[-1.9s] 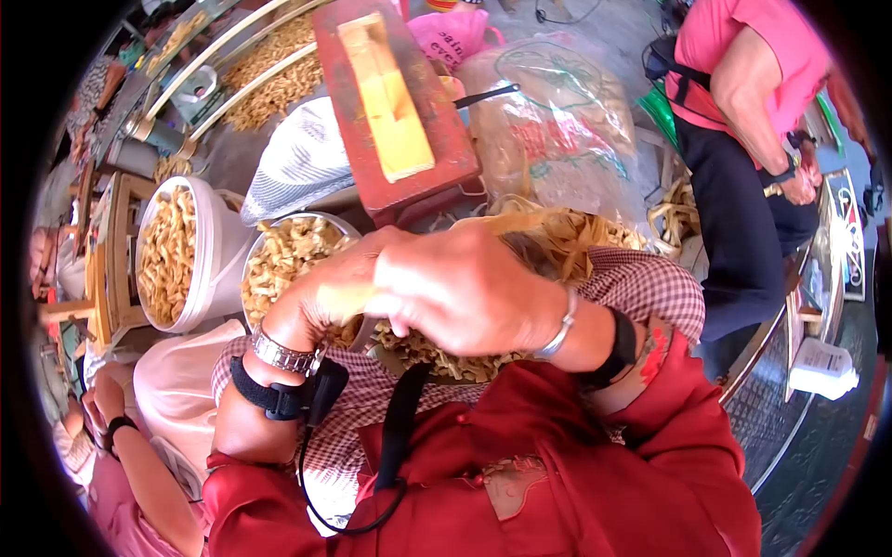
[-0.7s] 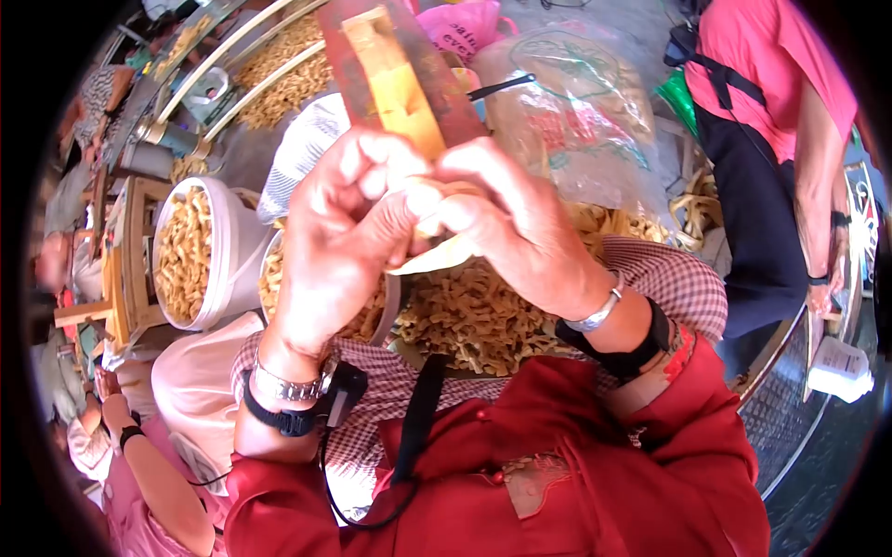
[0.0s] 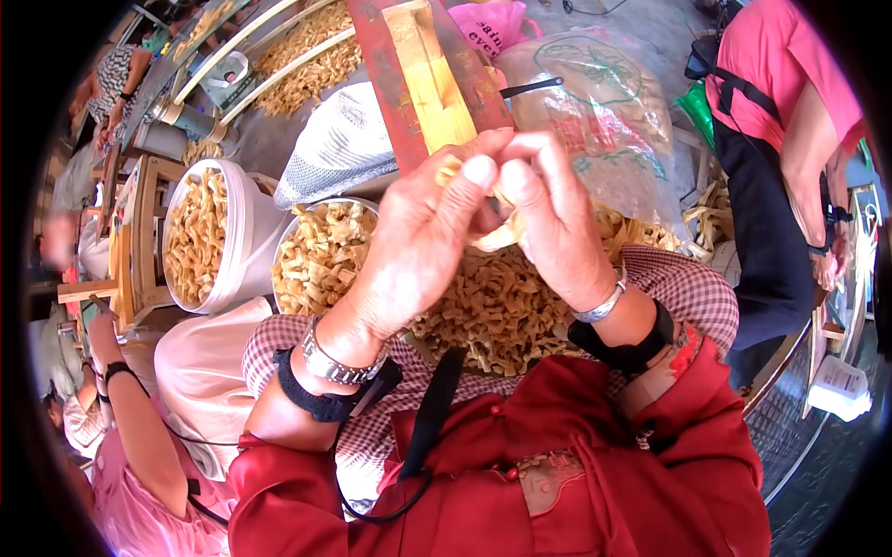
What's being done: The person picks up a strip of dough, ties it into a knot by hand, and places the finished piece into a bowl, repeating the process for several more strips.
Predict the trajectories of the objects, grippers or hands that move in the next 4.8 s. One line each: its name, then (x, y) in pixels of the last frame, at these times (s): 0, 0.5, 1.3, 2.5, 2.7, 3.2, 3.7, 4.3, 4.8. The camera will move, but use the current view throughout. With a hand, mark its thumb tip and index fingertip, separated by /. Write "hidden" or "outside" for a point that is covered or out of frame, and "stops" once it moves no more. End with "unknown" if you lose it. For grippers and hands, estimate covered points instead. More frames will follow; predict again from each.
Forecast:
long pale yellow dough strip: (495, 230) (495, 209) (444, 186) (379, 286) (515, 263) (500, 147) (496, 208) (503, 175) (477, 169)
left hand: (487, 164)/(506, 152) (440, 136)/(508, 183) (458, 158)/(457, 172) (459, 203)/(453, 247) (533, 216)/(534, 265) (495, 196)/(504, 186) (483, 190)/(492, 174) (535, 200)/(534, 129) (411, 101)/(489, 128)
right hand: (515, 158)/(500, 157) (587, 149)/(542, 166) (481, 203)/(473, 217) (414, 279)/(439, 268) (402, 389)/(420, 376) (523, 164)/(531, 180) (492, 175)/(492, 197) (528, 147)/(501, 168) (547, 151)/(547, 170)

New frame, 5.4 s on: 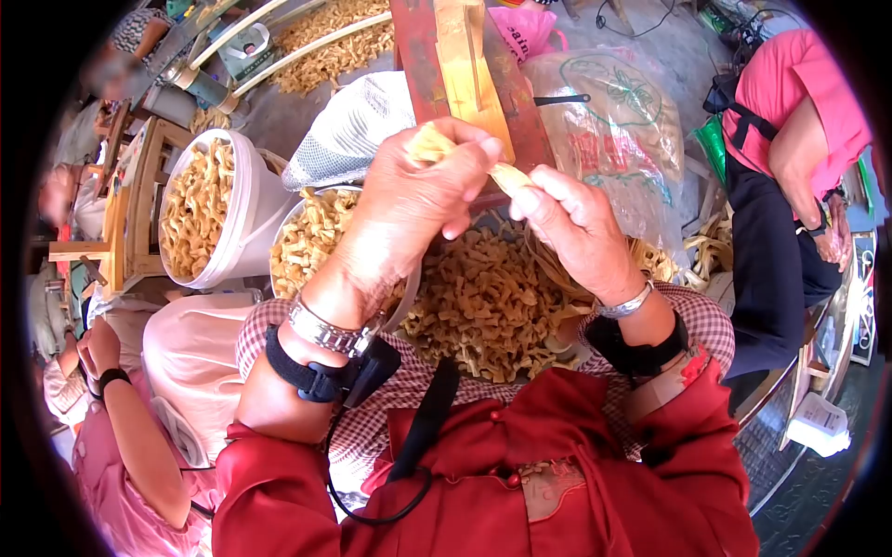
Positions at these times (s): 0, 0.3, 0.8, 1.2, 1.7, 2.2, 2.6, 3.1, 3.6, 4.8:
long pale yellow dough strip: (502, 174) (487, 101) (528, 94) (564, 302) (608, 319) (656, 348) (481, 426) (492, 402) (505, 372) (460, 274)
left hand: (484, 132)/(491, 148) (442, 65)/(450, 77) (439, 83)/(430, 103) (487, 292)/(499, 303) (530, 325)/(534, 338) (413, 544)/(374, 497) (435, 450)/(417, 380) (535, 415)/(537, 322) (451, 340)/(519, 341) (407, 235)/(408, 231)
right hand: (524, 196)/(519, 204) (548, 118)/(557, 145) (553, 109)/(550, 113) (459, 365)/(468, 359) (494, 504)/(520, 490) (509, 537)/(501, 495) (466, 438)/(480, 395) (518, 364)/(509, 352) (592, 329)/(562, 307) (521, 282)/(524, 295)

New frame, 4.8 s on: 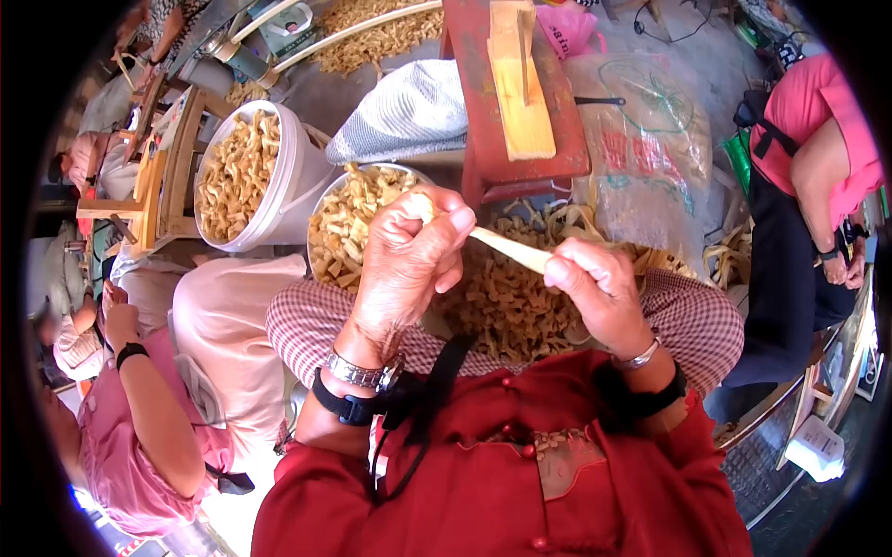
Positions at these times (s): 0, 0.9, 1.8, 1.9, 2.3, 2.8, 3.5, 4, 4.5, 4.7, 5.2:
long pale yellow dough strip: (502, 246) (476, 255) (535, 277) (539, 334) (573, 337) (562, 346) (531, 284) (531, 129) (576, 135) (490, 262) (566, 284)
left hand: (460, 207)/(460, 204) (500, 234)/(481, 219) (532, 316)/(543, 309) (538, 322)/(542, 315) (573, 338)/(586, 294) (581, 327)/(596, 306) (531, 250)/(534, 258) (487, 100)/(492, 111) (501, 121)/(486, 143) (508, 262)/(501, 272) (536, 291)/(542, 289)
right hand: (554, 259)/(556, 272) (520, 265)/(502, 254) (542, 284)/(541, 288) (540, 295)/(540, 292) (589, 322)/(583, 301) (597, 319)/(593, 289) (569, 301)/(564, 297) (580, 144)/(592, 156) (584, 152)/(584, 157) (519, 277)/(526, 270) (525, 368)/(529, 350)

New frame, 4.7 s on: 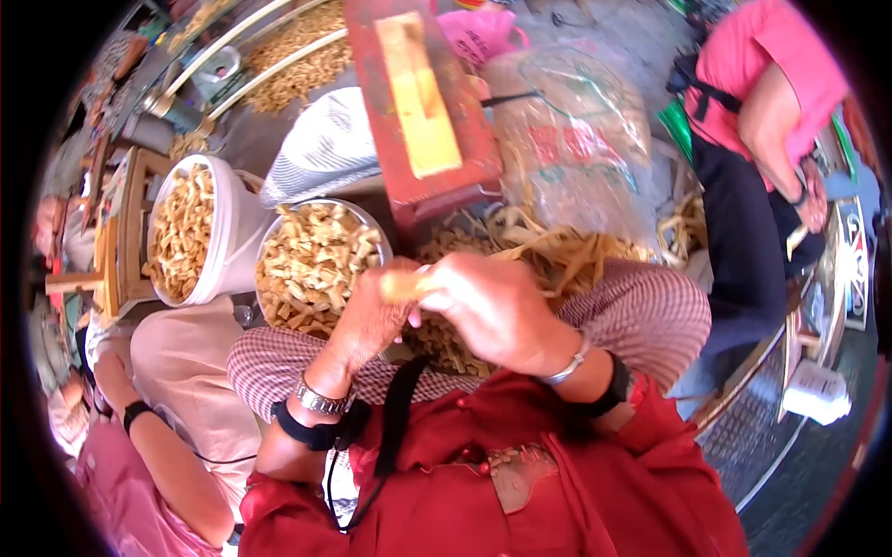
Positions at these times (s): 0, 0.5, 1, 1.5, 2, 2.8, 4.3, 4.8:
long pale yellow dough strip: (407, 285) (481, 295) (434, 345) (441, 400) (454, 390) (444, 337) (435, 338) (432, 95)
left hand: (428, 281)/(429, 291) (458, 307)/(467, 303) (426, 354)/(428, 351) (433, 400)/(444, 354) (474, 382)/(468, 320) (386, 304)/(427, 305) (397, 317)/(392, 308) (380, 84)/(388, 89)
right hand: (430, 298)/(437, 288) (444, 389)/(446, 371) (445, 327)/(440, 339) (452, 384)/(450, 362) (459, 350)/(455, 334) (494, 333)/(502, 327) (474, 352)/(486, 355) (481, 91)/(497, 104)

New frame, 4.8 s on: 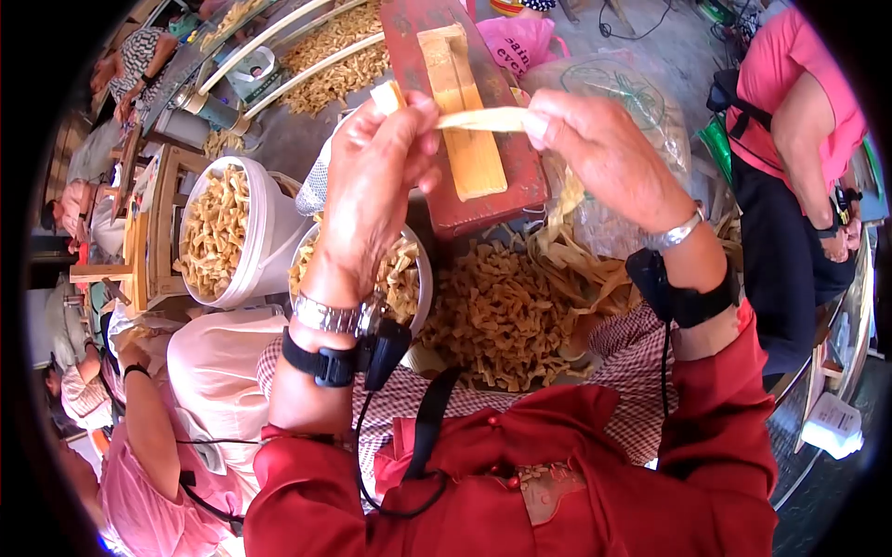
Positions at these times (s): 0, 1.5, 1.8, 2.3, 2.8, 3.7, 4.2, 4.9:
long pale yellow dough strip: (481, 120) (468, 363) (467, 373) (463, 410) (465, 459) (481, 397) (477, 380) (472, 82)
left hand: (426, 105)/(434, 111) (451, 350)/(452, 368) (461, 387)/(460, 384) (450, 403)/(440, 385) (463, 481)/(471, 419) (400, 390)/(466, 365) (437, 355)/(450, 356) (426, 74)/(436, 86)
right hand: (533, 119)/(547, 131) (481, 362)/(483, 353) (474, 355)/(472, 353) (460, 415)/(465, 388) (481, 444)/(475, 424) (541, 390)/(550, 383) (514, 391)/(520, 394) (546, 88)/(552, 87)

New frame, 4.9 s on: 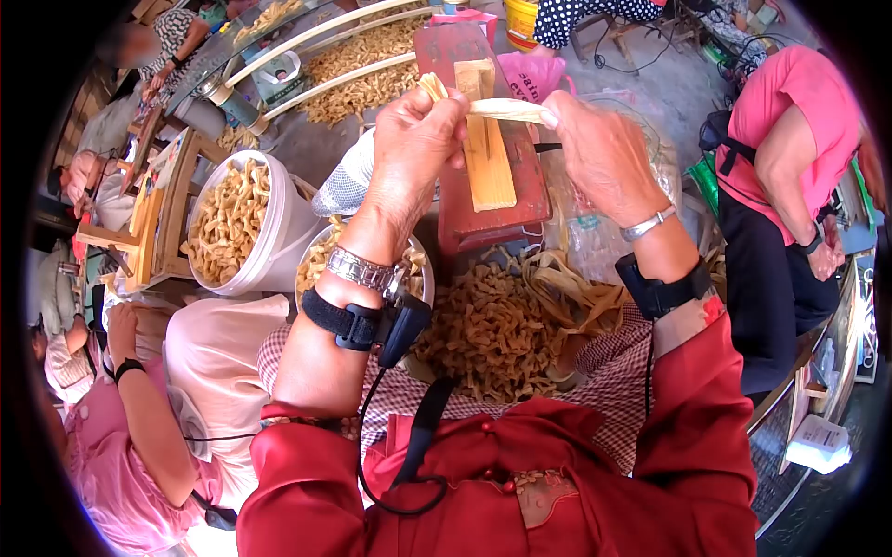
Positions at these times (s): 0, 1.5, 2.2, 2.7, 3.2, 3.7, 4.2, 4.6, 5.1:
long pale yellow dough strip: (499, 110) (480, 357) (450, 381) (462, 397) (478, 399) (492, 365) (484, 317) (502, 128) (509, 222)
left hand: (464, 99)/(470, 110) (459, 341)/(457, 369) (457, 377)/(449, 367) (484, 407)/(490, 362) (450, 380)/(499, 382) (481, 354)/(490, 356) (444, 290)/(449, 289) (468, 111)/(472, 123) (477, 219)/(471, 249)
right hand: (557, 121)/(561, 120) (497, 347)/(487, 330) (463, 375)/(470, 365) (486, 381)/(481, 380) (527, 380)/(524, 372) (523, 375)/(526, 371) (533, 330)/(544, 332) (548, 135)/(561, 139) (536, 238)/(539, 238)

